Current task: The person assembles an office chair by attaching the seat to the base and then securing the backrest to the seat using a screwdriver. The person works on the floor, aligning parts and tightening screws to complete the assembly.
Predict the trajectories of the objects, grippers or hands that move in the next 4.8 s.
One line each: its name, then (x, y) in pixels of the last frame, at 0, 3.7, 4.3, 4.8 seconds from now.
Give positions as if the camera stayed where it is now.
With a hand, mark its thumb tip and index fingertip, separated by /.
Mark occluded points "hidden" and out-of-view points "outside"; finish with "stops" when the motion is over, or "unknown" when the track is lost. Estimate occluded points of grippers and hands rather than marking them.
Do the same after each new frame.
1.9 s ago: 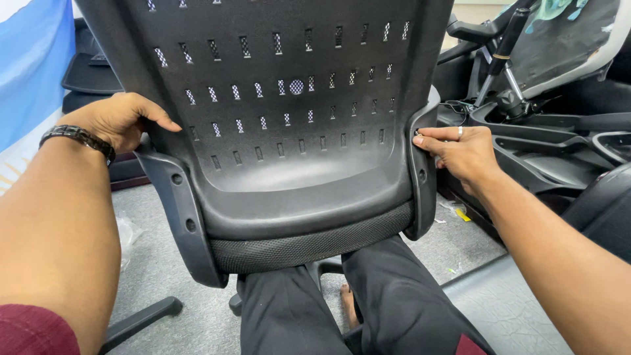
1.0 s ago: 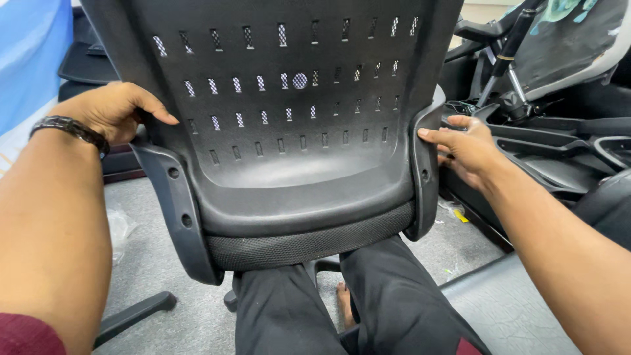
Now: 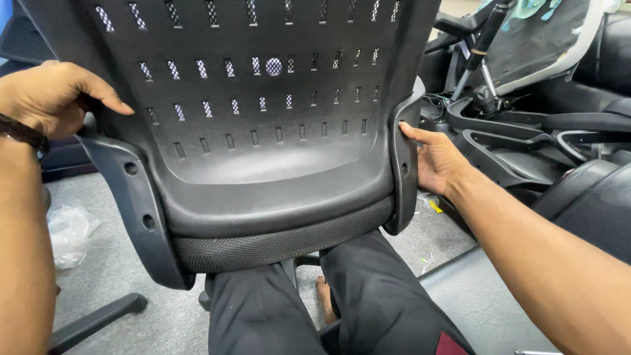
black slotted office chair backrest: (261, 101) (282, 122) (277, 112) (253, 109)
right hand: (403, 125)/(388, 132) (395, 110)/(386, 128) (387, 104)/(378, 120) (391, 107)/(383, 125)

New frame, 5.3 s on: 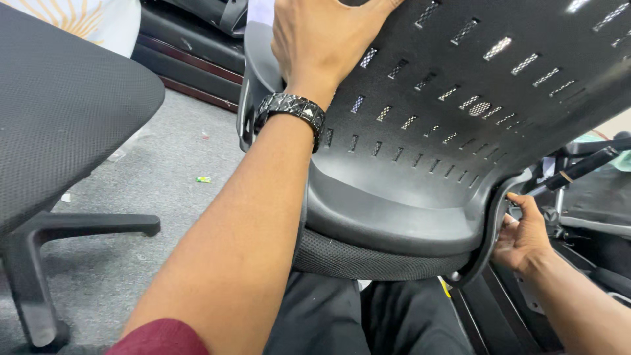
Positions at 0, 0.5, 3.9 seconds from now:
left hand: outside/(339, 19) outside/(326, 22) (365, 35)/(332, 30)
right hand: (511, 194)/(486, 204) (508, 194)/(485, 203) (506, 184)/(458, 189)

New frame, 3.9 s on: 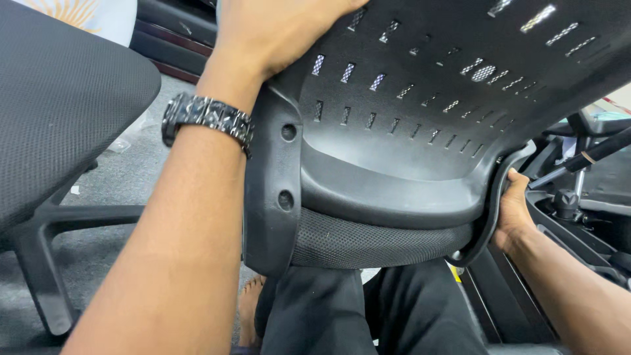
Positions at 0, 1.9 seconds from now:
left hand: (354, 5)/(320, 3) (351, 0)/(307, 2)

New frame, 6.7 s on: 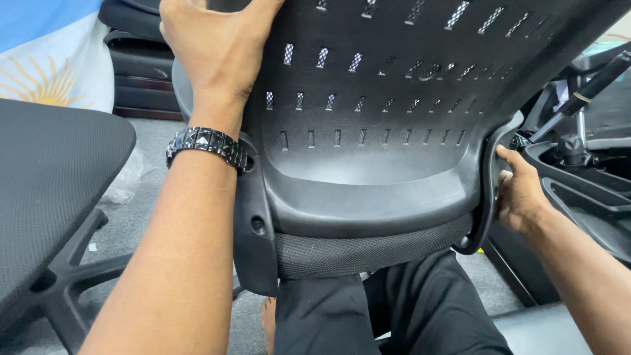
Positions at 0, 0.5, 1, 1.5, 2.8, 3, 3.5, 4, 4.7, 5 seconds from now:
black slotted office chair backrest: (370, 104) (365, 100) (363, 97) (370, 104) (370, 101) (373, 96) (385, 81) stops
black-handled screwdriver: hidden hidden outside outside (598, 232) (596, 216) (567, 191) (559, 185) stops
right hand: (503, 147)/(473, 175) (509, 157)/(479, 178) outside/(610, 353) outside (602, 253)/(605, 253) (597, 235)/(602, 233) (569, 209)/(571, 210) (561, 204)/(569, 203) (555, 201)/(572, 207) (555, 198)/(574, 208)

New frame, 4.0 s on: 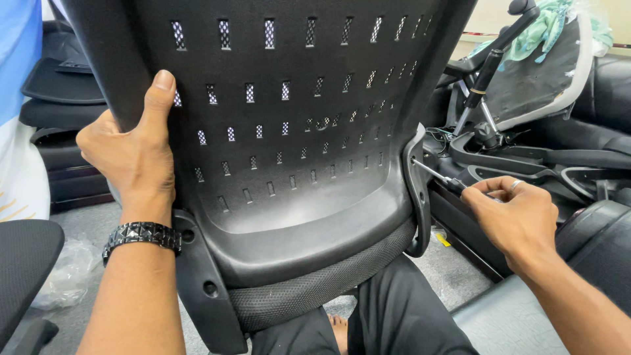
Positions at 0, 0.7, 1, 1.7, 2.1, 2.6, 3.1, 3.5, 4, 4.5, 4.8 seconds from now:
left hand: (165, 80)/(164, 108) (167, 76)/(165, 99) (166, 78)/(166, 104) (166, 81)/(166, 112) (165, 80)/(165, 115) (167, 87)/(167, 109) (163, 87)/(162, 117) (165, 94)/(164, 112) (167, 91)/(133, 72) (161, 93)/(141, 78) (160, 95)/(147, 79)
right hand: (469, 196)/(476, 193) (465, 195)/(481, 195) (465, 191)/(483, 195) (461, 188)/(482, 191) (463, 183)/(484, 189) (465, 194)/(487, 189) (466, 198)/(486, 191) (468, 196)/(490, 187) (469, 190)/(489, 186) (466, 186)/(484, 191) (463, 194)/(484, 193)

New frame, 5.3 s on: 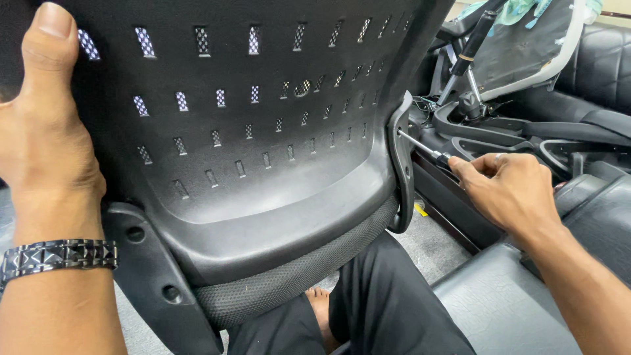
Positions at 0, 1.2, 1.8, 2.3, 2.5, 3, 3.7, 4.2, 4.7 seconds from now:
black slotted office chair backrest: (256, 112) (251, 114) (257, 117) (257, 122) (257, 122) (254, 122) (239, 129) (224, 142) (220, 142)
black-handled screwdriver: (446, 162) (449, 157) (449, 162) (438, 162) (433, 160) (434, 153) (433, 146) (435, 143) (437, 140)
left hand: (63, 33)/(84, 32) (47, 23)/(39, 19) (62, 26)/(73, 56) (130, 101)/(115, 98) (126, 80)/(113, 88) (110, 66)/(97, 86) (115, 70)/(99, 127) (128, 80)/(86, 91) (123, 75)/(79, 90)
right hand: (453, 165)/(471, 171) (453, 170)/(468, 160) (449, 164)/(455, 174) (437, 175)/(454, 171) (434, 174)/(450, 170) (435, 166)/(455, 153) (430, 146)/(443, 164) (441, 136)/(445, 160) (439, 140)/(453, 150)

